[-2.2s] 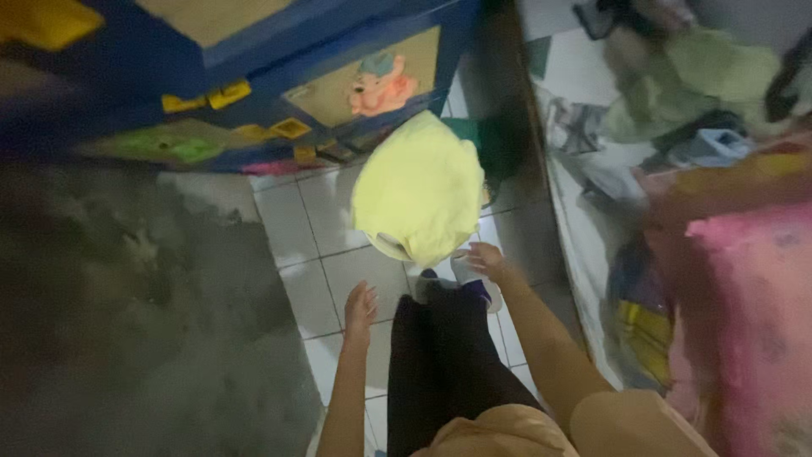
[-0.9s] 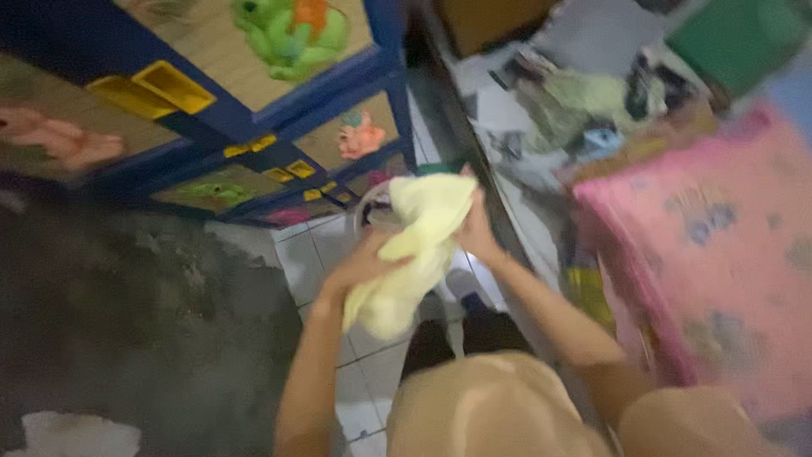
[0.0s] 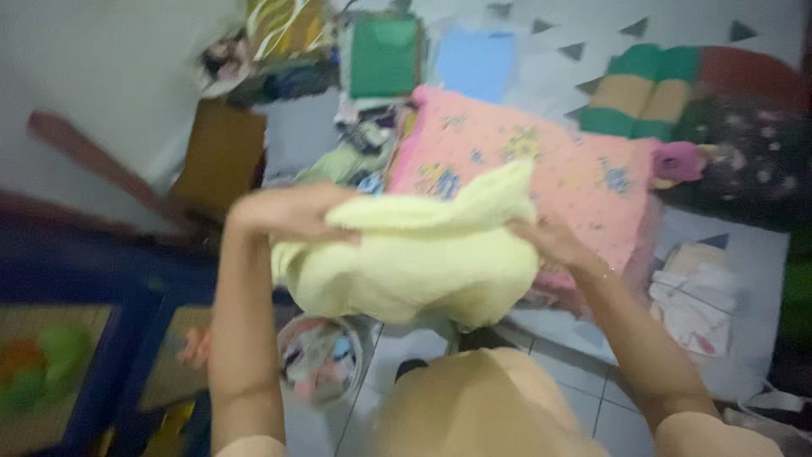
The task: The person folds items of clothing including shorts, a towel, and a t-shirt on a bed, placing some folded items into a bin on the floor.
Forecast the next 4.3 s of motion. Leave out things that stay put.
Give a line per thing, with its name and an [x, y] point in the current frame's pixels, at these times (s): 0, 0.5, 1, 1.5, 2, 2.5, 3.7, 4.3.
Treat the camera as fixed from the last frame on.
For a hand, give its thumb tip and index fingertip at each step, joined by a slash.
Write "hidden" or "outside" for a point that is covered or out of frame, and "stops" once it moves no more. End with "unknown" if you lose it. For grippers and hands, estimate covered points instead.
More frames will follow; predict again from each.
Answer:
yellow towel: [406, 254] [502, 144] [486, 192] [486, 233] [493, 270] [585, 385] [591, 450] outside
left hand: [356, 245]/[376, 215] [491, 22]/[509, 14] [444, 202]/[465, 190] [468, 211]/[482, 220] [482, 361]/[514, 334] [456, 221]/[455, 193] [425, 364]/[427, 370] [418, 308]/[430, 306]
right hand: [511, 219]/[508, 205] [604, 70]/[609, 55] [580, 231]/[576, 214] [475, 308]/[476, 289] [499, 352]/[500, 339] outside outside outside

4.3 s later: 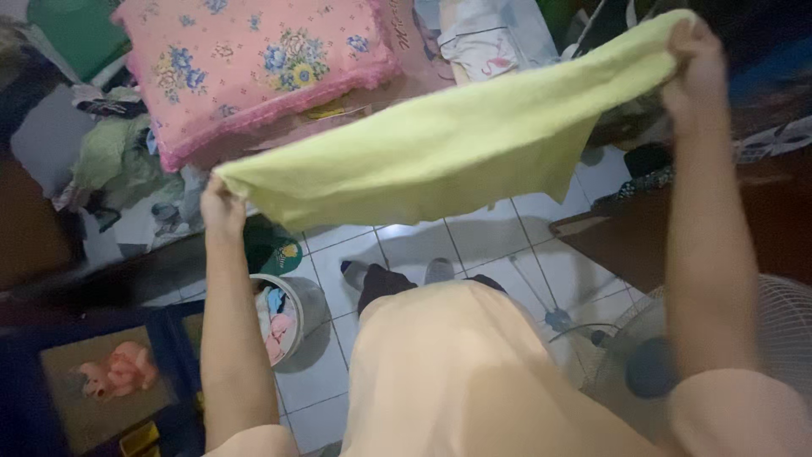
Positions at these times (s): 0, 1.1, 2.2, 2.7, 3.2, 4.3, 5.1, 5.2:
yellow towel: [444, 146] [411, 131] [394, 88] [436, 119] [430, 152] [411, 184] [457, 115] [467, 117]
left hand: [222, 171]/[235, 164] [171, 116]/[127, 79] [61, 51]/[57, 41] [134, 61]/[145, 67] [402, 125]/[393, 130] [359, 142]/[370, 120] [361, 114]/[364, 104] [365, 106]/[372, 101]
right hand: [676, 24]/[670, 21] [757, 10]/outside [740, 2]/outside [732, 33]/[728, 43] [471, 132]/[473, 129] [499, 199]/[487, 187] [576, 73]/[577, 65] [591, 78]/[588, 66]

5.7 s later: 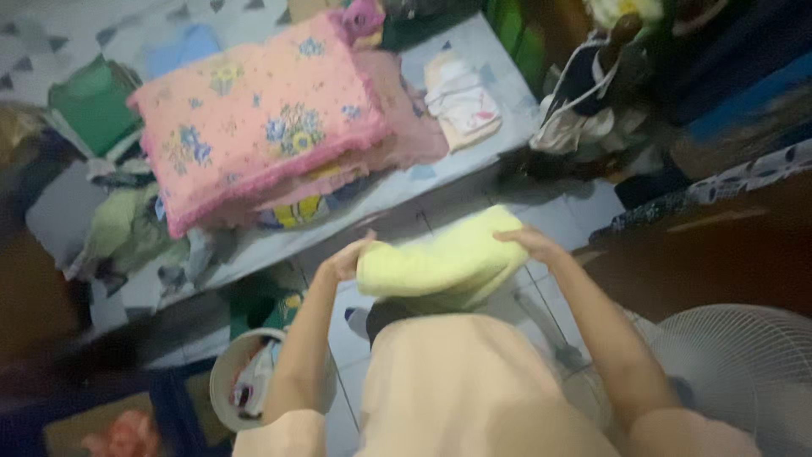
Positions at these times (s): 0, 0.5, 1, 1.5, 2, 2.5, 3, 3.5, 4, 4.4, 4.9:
yellow towel: [441, 263] [430, 205] [424, 198] [440, 156] [387, 163] [267, 75] outside [255, 94] [258, 88] [249, 102] [244, 91]
left hand: [372, 232]/[393, 238] [371, 206]/[368, 195] [342, 159]/[346, 156] [344, 131]/[348, 126] [288, 110]/[290, 110] outside outside [210, 158]/[219, 166] [189, 98]/[190, 100] [183, 134]/[178, 138] [185, 111]/[185, 116]
right hand: [491, 235]/[486, 226] [492, 191]/[491, 184] [526, 156]/[511, 164] [571, 109]/[547, 101] [474, 121]/[498, 135] [353, 65]/[355, 69] outside [309, 90]/[316, 92] [297, 46]/[300, 42] [316, 81]/[323, 88] [299, 74]/[303, 82]

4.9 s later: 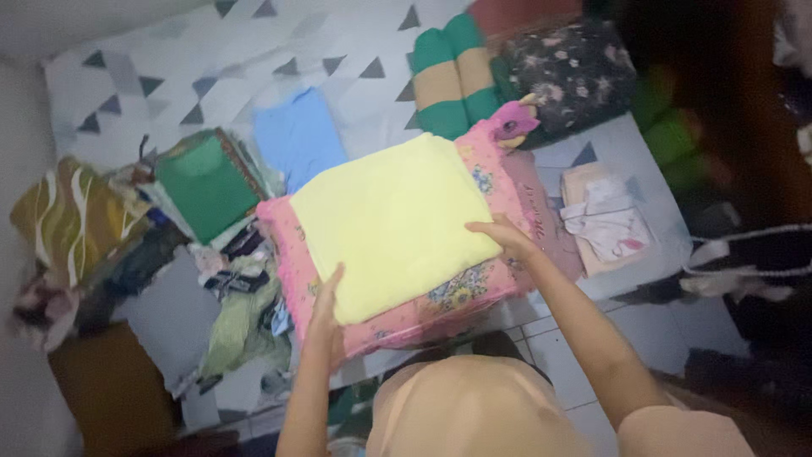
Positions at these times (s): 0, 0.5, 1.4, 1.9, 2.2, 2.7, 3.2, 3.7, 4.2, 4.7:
yellow towel: [396, 226] [394, 229] [366, 222] [419, 221] [415, 234] [419, 236] [522, 187] [554, 77] stops
left hand: [347, 269]/[336, 260] [358, 290]/[358, 279] [408, 278]/[401, 251] [360, 276]/[318, 280] [381, 295]/[385, 285] [374, 228]/[382, 225] [516, 136]/[516, 140] [507, 105]/[505, 110] [470, 254]/[464, 244] outside
right hand: [469, 224]/[465, 224] [495, 241]/[500, 212] [366, 318]/[349, 259] [502, 241]/[489, 228] [506, 251]/[498, 243] [563, 254]/[547, 244] [693, 207]/[698, 185] [668, 107]/[669, 99] [525, 218]/[517, 219] [397, 432]/[398, 431]

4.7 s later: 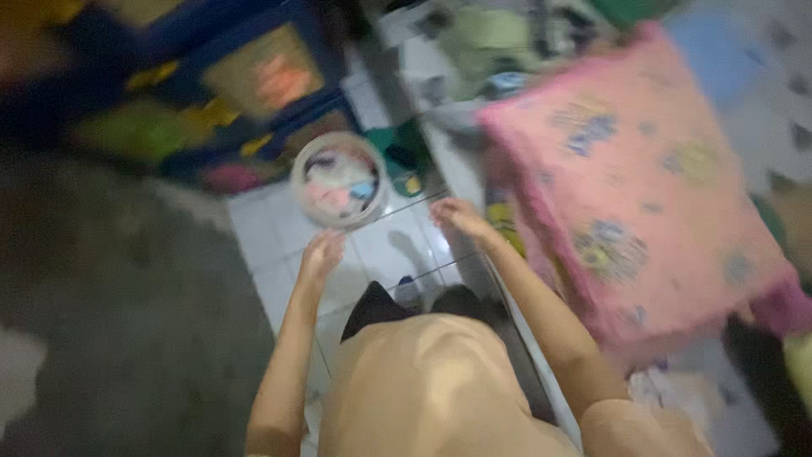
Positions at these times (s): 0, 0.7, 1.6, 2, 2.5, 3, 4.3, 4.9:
bundle of pink, blue and white clothes: [340, 190] [340, 190] [339, 201] [339, 220] [336, 231] [307, 225] [301, 233] [374, 191]
black sock: hidden hidden hidden hidden hidden hidden [373, 217] [422, 152]
left hand: [328, 242]/[332, 234] [317, 259]/[325, 259] [341, 215]/[345, 216] [326, 210]/[333, 212] [329, 221]/[338, 224] [302, 222]/[309, 226] [300, 231]/[305, 236] [365, 196]/[376, 198]
right hand: [436, 214]/[431, 217] [367, 208]/[371, 209] [343, 209]/[340, 186] [359, 229]/[348, 213] [366, 212]/[369, 214] [362, 223]/[364, 223] [379, 222]/[375, 220] [442, 140]/[443, 138]

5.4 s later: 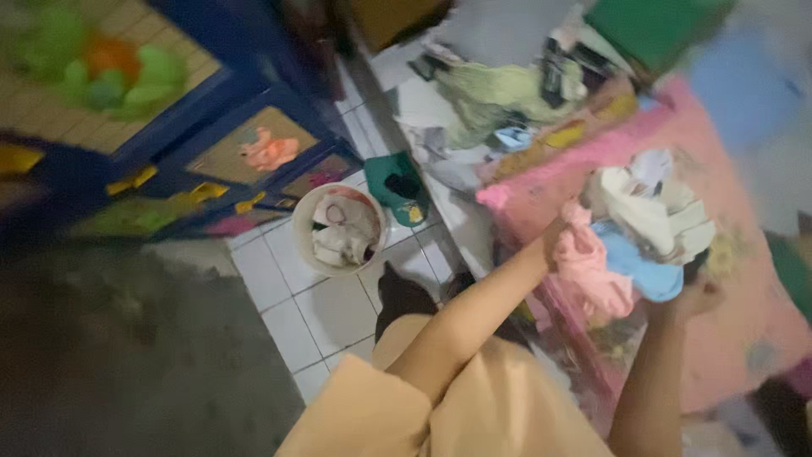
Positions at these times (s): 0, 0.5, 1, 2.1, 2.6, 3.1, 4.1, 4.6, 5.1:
bundle of pink, blue and white clothes: [632, 235] [737, 286] [706, 265] stops
black sock: [401, 185] [401, 185] [401, 185] [401, 185] [401, 191] [417, 221] [566, 200] [540, 206] [406, 177]
left hand: [605, 216]/[615, 225] [724, 219]/[716, 231] [566, 197]/[553, 185] [391, 214]/[389, 199] [393, 212]/[380, 205] [402, 196]/[405, 201] [524, 151]/[532, 146] [550, 217]/[541, 205] [408, 172]/[409, 171]
right hand: [705, 247]/[716, 236] [777, 313]/[802, 300] [701, 250]/[751, 249] [421, 220]/[425, 217] [399, 199]/[403, 193] [428, 219]/[429, 217] [637, 239]/[637, 239] [546, 243]/[546, 225] [501, 174]/[494, 172]

